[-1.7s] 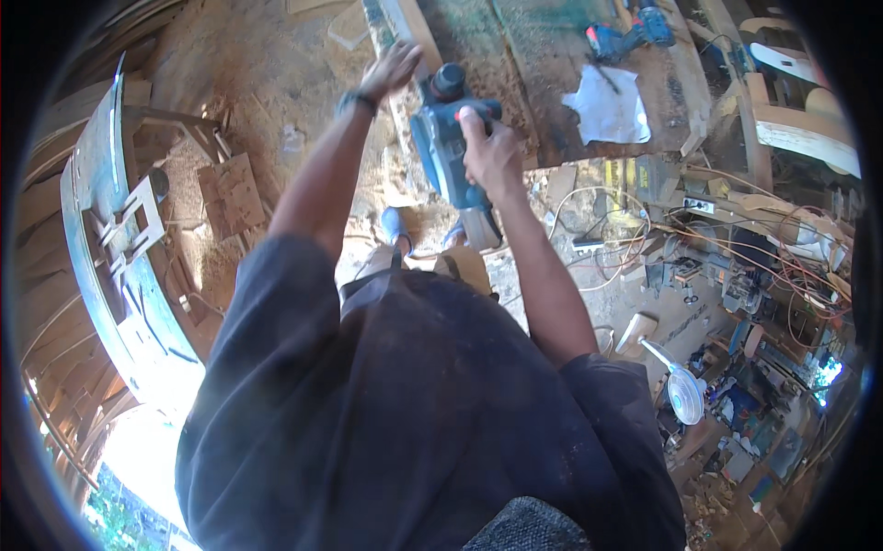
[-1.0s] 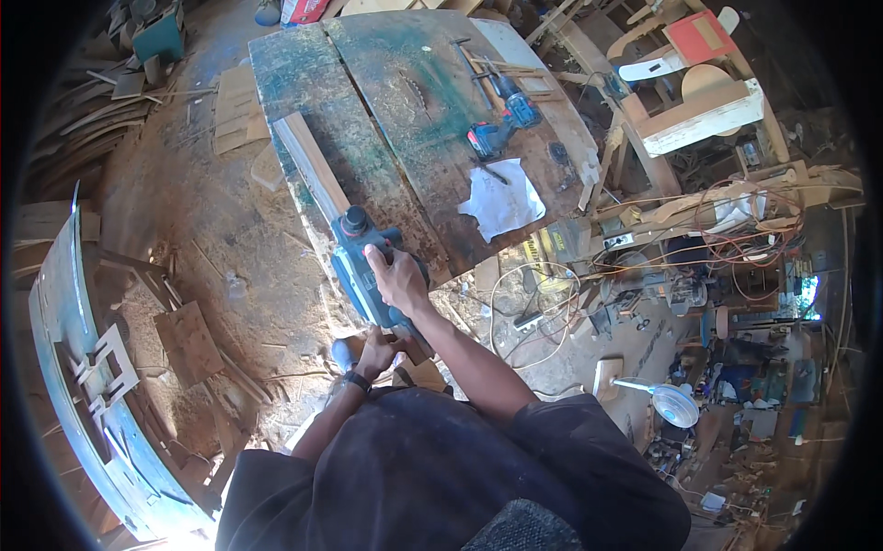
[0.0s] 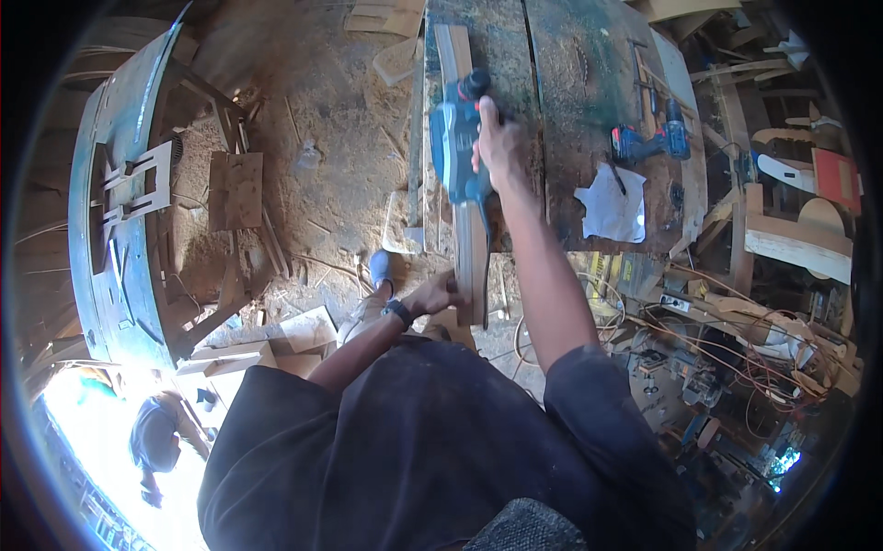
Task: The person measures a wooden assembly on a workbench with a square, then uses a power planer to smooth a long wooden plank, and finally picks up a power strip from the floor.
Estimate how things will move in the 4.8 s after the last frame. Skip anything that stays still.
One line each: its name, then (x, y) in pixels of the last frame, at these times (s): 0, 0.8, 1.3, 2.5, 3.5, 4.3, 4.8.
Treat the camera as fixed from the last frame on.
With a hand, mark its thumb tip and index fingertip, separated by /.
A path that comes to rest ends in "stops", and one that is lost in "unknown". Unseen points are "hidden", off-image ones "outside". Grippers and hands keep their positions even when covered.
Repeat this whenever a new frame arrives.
blue power planer: (465, 142) (440, 86) (450, 82) (464, 71) (588, 347) (547, 339) hidden
long wooden plank: (468, 214) (461, 198) (461, 192) (462, 190) (513, 136) (539, 90) (536, 84)
left hand: (467, 304)/(459, 271) (458, 341)/(449, 335) (459, 338)/(455, 333) (452, 340)/(453, 337) (502, 210)/(518, 190) (519, 125)/(539, 110) (516, 116)/(540, 105)
right hand: (482, 102)/(475, 125) (463, 40)/(459, 76) (475, 48)/(467, 68) (480, 27)/(474, 55) (605, 339)/(604, 341) (546, 349)/(547, 356) (543, 343)/(545, 349)

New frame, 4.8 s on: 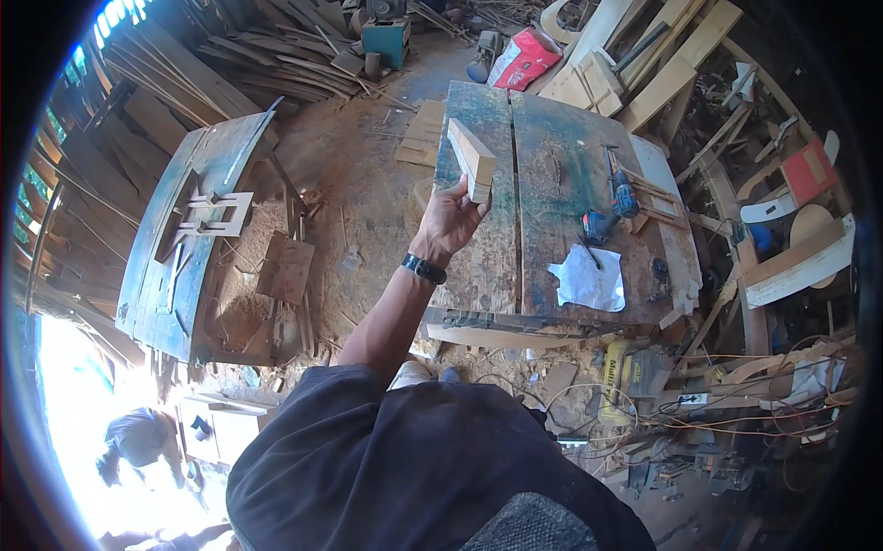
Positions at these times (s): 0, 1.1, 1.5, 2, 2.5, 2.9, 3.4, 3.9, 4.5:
blue power planer: hidden (543, 408) (548, 322) (523, 257) (519, 263) (532, 260) (523, 250) stops
long wooden plank: (470, 156) (407, 235) (347, 295) (342, 410) (327, 445) (302, 445) (294, 461) (302, 464) (355, 428)
left hand: (459, 176)/(477, 170) (383, 313)/(382, 313) (349, 359)/(349, 364) (369, 450)/(361, 437) (330, 451)/(342, 459) (302, 448)/(314, 455) (309, 472)/(321, 473) (315, 458)/(333, 454) (339, 411)/(341, 398)
right hand: (537, 428)/(540, 435) (552, 401)/(557, 406) (562, 301)/(561, 307) (541, 226)/(538, 233) (535, 225)/(532, 239) (547, 224)/(556, 230) (395, 219)/(404, 209) (283, 324)/(287, 323) (196, 405)/(200, 398)

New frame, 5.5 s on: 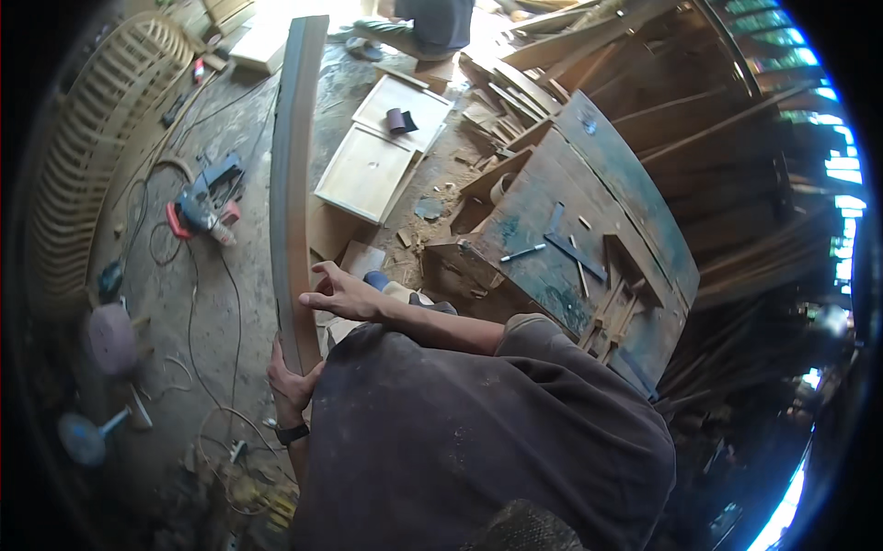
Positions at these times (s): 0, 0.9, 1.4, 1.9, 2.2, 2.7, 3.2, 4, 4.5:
long wooden plank: (292, 193) (558, 192) hidden hidden hidden hidden hidden hidden hidden
left hand: (328, 361)/(291, 327) (295, 372)/(295, 376) (342, 386)/(354, 390) (261, 441)/(274, 438) (263, 420)/(273, 420) (229, 401)/(243, 400) (234, 406)/(244, 404) (243, 430)/(246, 428) (244, 431)/(251, 435)
right hand: (306, 298)/(319, 269) (543, 185)/(537, 188) (380, 155)/(384, 154) (279, 253)/(288, 248) (226, 263)/(233, 257) (185, 348)/(184, 341) (184, 393)/(185, 393) (217, 384)/(217, 379) (242, 396)/(243, 393)

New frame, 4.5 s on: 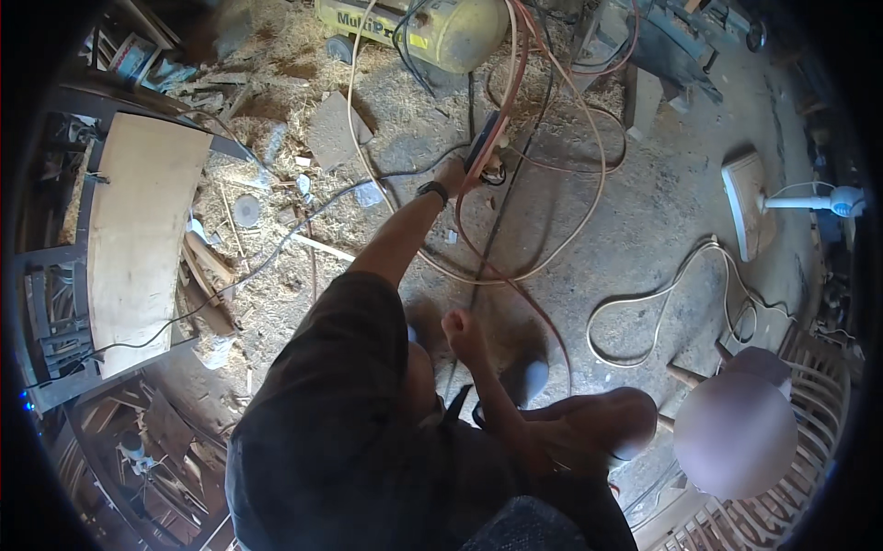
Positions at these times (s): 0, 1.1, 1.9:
white and black power strip: (483, 145) (449, 168) (432, 161)
black plug with reddish cord: (473, 182) (465, 197) (468, 241)
left hand: (487, 184)/(475, 171) (428, 183)/(436, 201) (401, 165)/(413, 168)
right hand: (450, 323)/(452, 325) (434, 204)/(436, 200) (353, 302)/(361, 272)

